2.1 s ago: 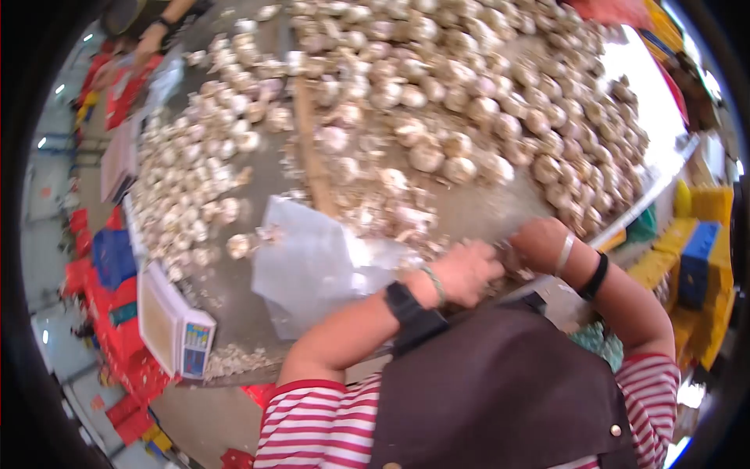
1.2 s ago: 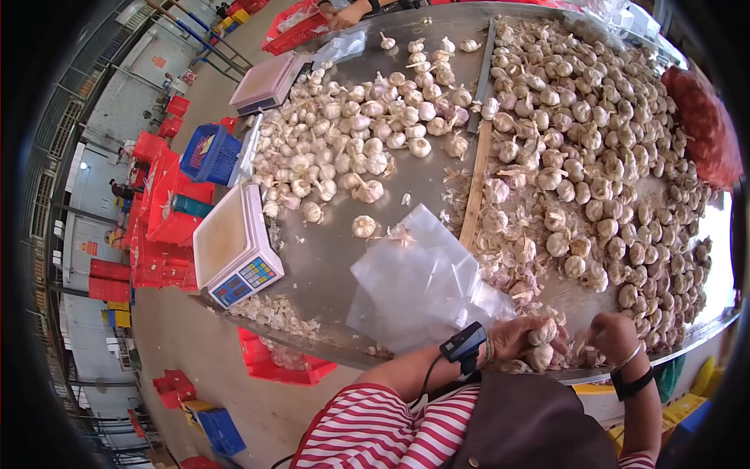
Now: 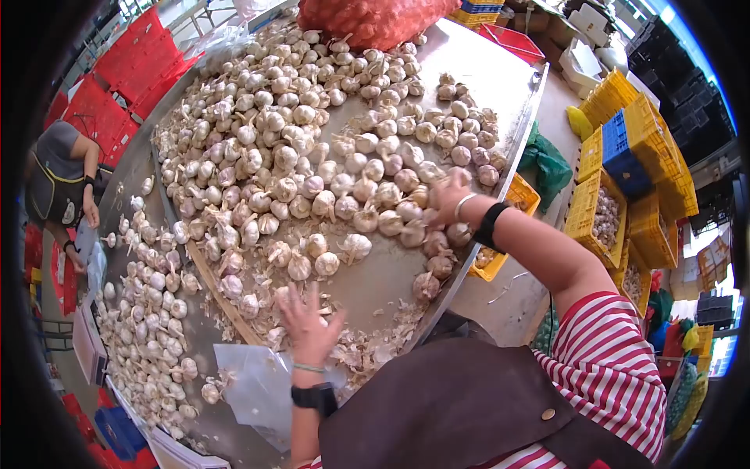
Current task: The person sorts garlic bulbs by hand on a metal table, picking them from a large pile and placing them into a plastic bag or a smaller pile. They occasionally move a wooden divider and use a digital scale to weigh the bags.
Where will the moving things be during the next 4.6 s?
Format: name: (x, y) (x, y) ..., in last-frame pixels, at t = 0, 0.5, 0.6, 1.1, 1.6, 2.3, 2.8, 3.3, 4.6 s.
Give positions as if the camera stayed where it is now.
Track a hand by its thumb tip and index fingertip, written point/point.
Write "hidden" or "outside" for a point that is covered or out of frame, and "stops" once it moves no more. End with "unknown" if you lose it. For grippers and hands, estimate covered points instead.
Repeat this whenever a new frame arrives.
white garlic bulb: hidden (311, 305) (309, 309) (268, 309) hidden hidden hidden hidden hidden
purplish garlic bulb: hidden hidden hidden (376, 209) (394, 190) hidden hidden hidden hidden
pair of white garlic bulbs: hidden hidden hidden hidden (329, 278) (310, 339) (410, 339) (364, 355) hidden
white garlic bulb: hidden (369, 242) (369, 242) (369, 242) (369, 242) (393, 239) (496, 262) hidden hidden
left hand: (339, 315)/(311, 285) (323, 313)/(299, 293) (322, 321)/(302, 299) (279, 313)/(269, 299) (339, 285)/(327, 267) (287, 324)/(298, 300) (394, 302)/(423, 303) (352, 334)/(364, 313) (346, 323)/(329, 301)
right hand: (427, 226)/(437, 177) (350, 336)/(322, 295) (371, 350)/(336, 319) (385, 223)/(376, 209) (415, 195)/(382, 180) (397, 253)/(387, 235) (508, 233)/(487, 222) (367, 352)/(341, 315) (407, 293)/(395, 285)

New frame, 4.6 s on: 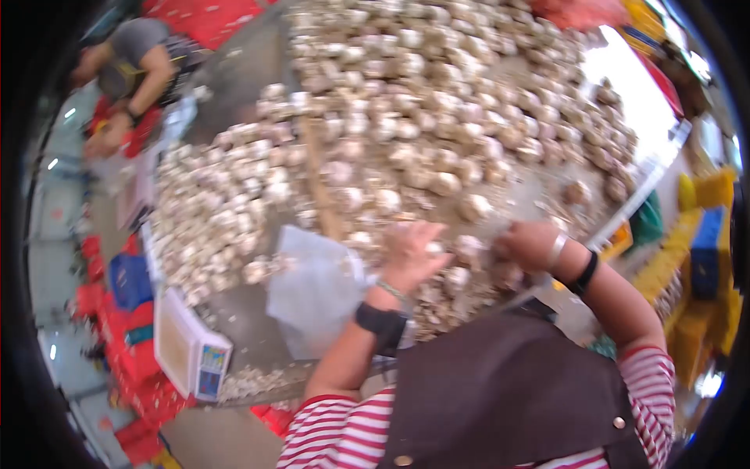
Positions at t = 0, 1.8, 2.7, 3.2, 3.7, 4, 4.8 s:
handful of garlic bulbs: hidden hidden (411, 281) (366, 243) hidden hidden hidden
left hand: (448, 258)/(442, 229) (309, 208)/(310, 201) (402, 257)/(427, 263) (328, 243)/(361, 209) (470, 257)/(472, 222) (524, 274)/(549, 263) (486, 176)/(451, 132)
right hand: (515, 257)/(507, 244) (486, 241)/(470, 210) (470, 237)/(461, 228) (454, 277)/(442, 218) (592, 253)/(604, 219) (618, 219)/(630, 184) (601, 150)/(578, 122)

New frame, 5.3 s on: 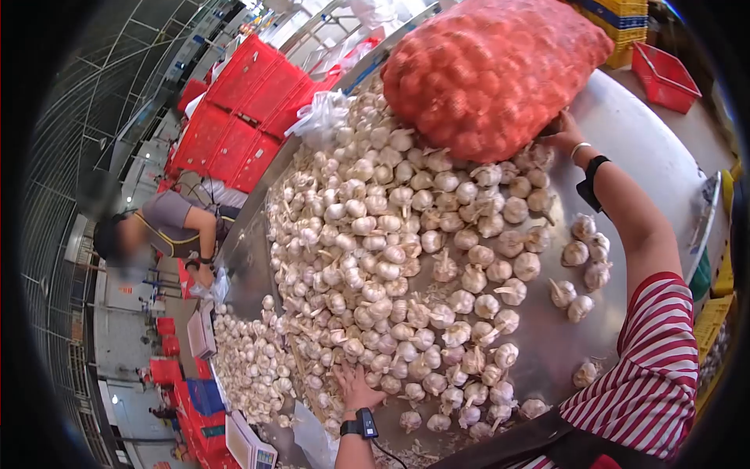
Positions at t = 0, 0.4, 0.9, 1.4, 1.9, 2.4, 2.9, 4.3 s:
left hand: (390, 392)/(359, 365) (379, 382)/(358, 362) (378, 376)/(355, 361) (376, 376)/(355, 357) (375, 374)/(354, 358) (376, 373)/(353, 357) (372, 373)/(352, 358) (376, 399)/(363, 376)
right hand: (537, 135)/(550, 103) (514, 161)/(527, 142) (429, 339)/(432, 287) (414, 189)/(411, 166) (402, 234)/(410, 203) (399, 255)/(410, 228) (391, 242)/(403, 225) outside/(553, 459)

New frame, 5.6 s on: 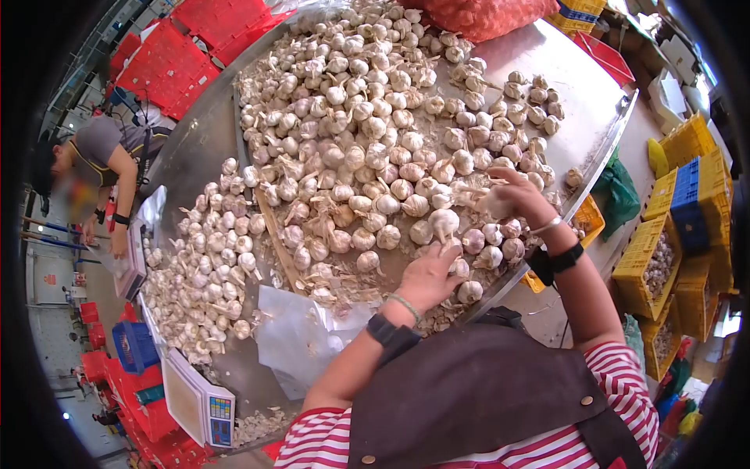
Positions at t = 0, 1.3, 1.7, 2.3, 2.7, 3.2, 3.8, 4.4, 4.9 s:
handful of garlic bulbs: (455, 265) (366, 306) hidden hidden hidden hidden hidden hidden hidden
papery garlic bulb: hidden hidden (460, 192) (451, 204) (450, 235) hidden hidden hidden hidden
white garlic bulb: hidden hidden (385, 237) (376, 225) (410, 288) hidden hidden hidden hidden
handful of garlic bulbs: hidden hidden hidden hidden hidden hidden (402, 232) (435, 253) (409, 315)
left hand: (457, 271)/(452, 249) (326, 288)/(359, 273) (195, 283)/(195, 276) (395, 247)/(397, 228) (389, 240)/(429, 246) (219, 253)/(213, 247) (399, 232)/(398, 217) (428, 275)/(427, 253) (379, 281)/(434, 280)
right hand: (496, 189)/(488, 174) (386, 300)/(369, 259) (457, 205)/(452, 181) (461, 209)/(446, 181) (443, 244)/(435, 230) (495, 213)/(487, 194) (518, 168)/(489, 169) (462, 234)/(448, 217) (450, 236)/(444, 210)

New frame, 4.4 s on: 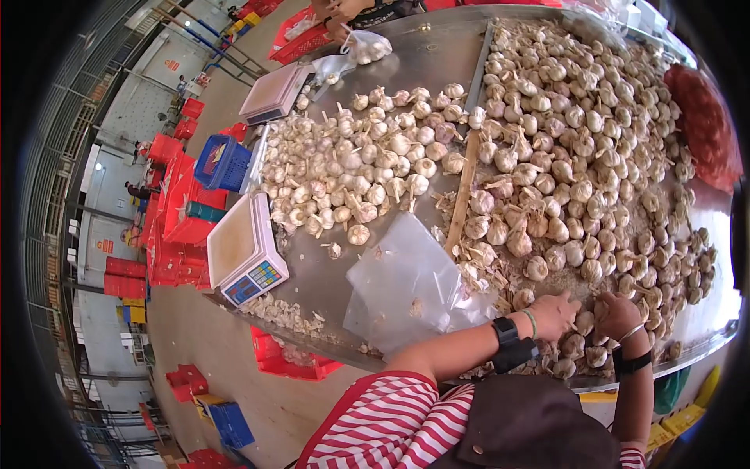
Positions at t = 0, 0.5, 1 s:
handful of garlic bulbs: (574, 319) (538, 358) (504, 258)
left hand: (555, 331)/(569, 314) (547, 316)/(572, 346) (495, 262)/(528, 253)
right hand: (599, 322)/(601, 300) (602, 321)/(613, 298) (626, 304)/(630, 281)

